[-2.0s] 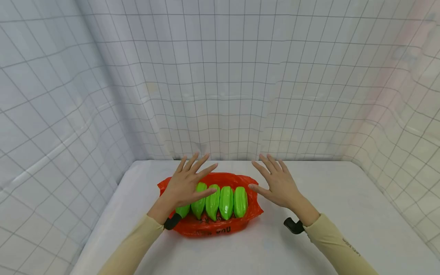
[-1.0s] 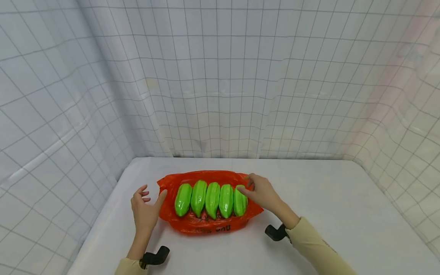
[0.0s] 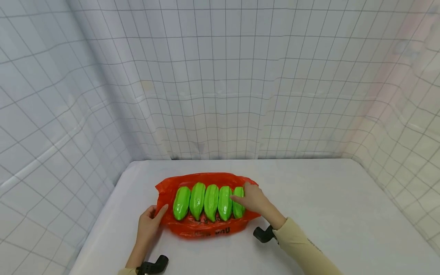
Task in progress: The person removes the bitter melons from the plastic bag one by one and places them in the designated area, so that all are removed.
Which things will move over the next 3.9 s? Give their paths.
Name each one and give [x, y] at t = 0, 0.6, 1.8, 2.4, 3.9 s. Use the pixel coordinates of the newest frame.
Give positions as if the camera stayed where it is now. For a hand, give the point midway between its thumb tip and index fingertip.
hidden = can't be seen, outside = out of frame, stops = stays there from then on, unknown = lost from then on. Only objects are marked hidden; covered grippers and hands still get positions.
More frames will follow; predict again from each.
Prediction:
green bitter melon: [238, 203] [238, 203] [238, 203] [239, 201] [244, 189]
right hand: [230, 196] [230, 197] [231, 197] [231, 195] [239, 179]

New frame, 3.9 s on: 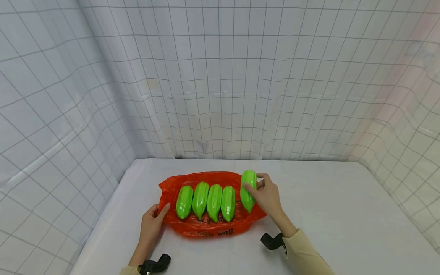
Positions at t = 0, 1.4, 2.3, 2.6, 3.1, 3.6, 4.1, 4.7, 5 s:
green bitter melon: [248, 190] [267, 182] [272, 185] [273, 189] [274, 193] [275, 197] stops
right hand: [243, 180] [263, 172] [268, 175] [268, 178] [267, 183] [268, 186] stops

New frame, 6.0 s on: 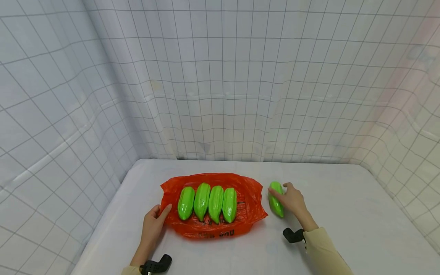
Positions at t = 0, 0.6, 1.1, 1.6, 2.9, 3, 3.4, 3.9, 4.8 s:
right hand: [271, 188] [271, 186] [272, 178] [268, 173] [241, 178] [239, 179] [234, 183] [231, 186] [228, 194]

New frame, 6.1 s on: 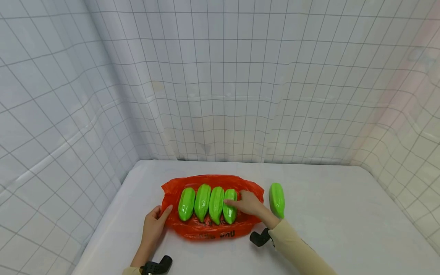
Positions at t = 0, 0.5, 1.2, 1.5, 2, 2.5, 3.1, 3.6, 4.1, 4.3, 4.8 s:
green bitter melon: [230, 206] [230, 206] [230, 206] [230, 206] [231, 206] [231, 204] [231, 201] [233, 196] [235, 192] [237, 191] [244, 187]
right hand: [224, 200] [223, 197] [223, 196] [223, 197] [223, 197] [224, 195] [225, 191] [227, 186] [229, 182] [231, 180] [237, 176]

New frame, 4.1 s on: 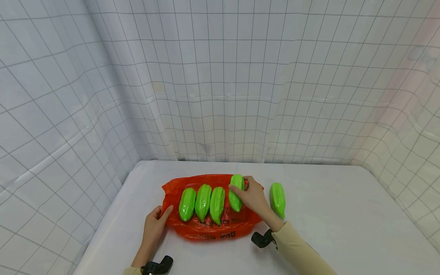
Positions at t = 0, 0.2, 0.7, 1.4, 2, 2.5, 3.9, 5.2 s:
green bitter melon: [236, 192] [237, 191] [244, 187] [254, 186] [261, 184] [269, 183] [285, 187] [294, 193]
right hand: [229, 182] [231, 180] [238, 176] [248, 176] [255, 175] [262, 174] [277, 178] [286, 184]

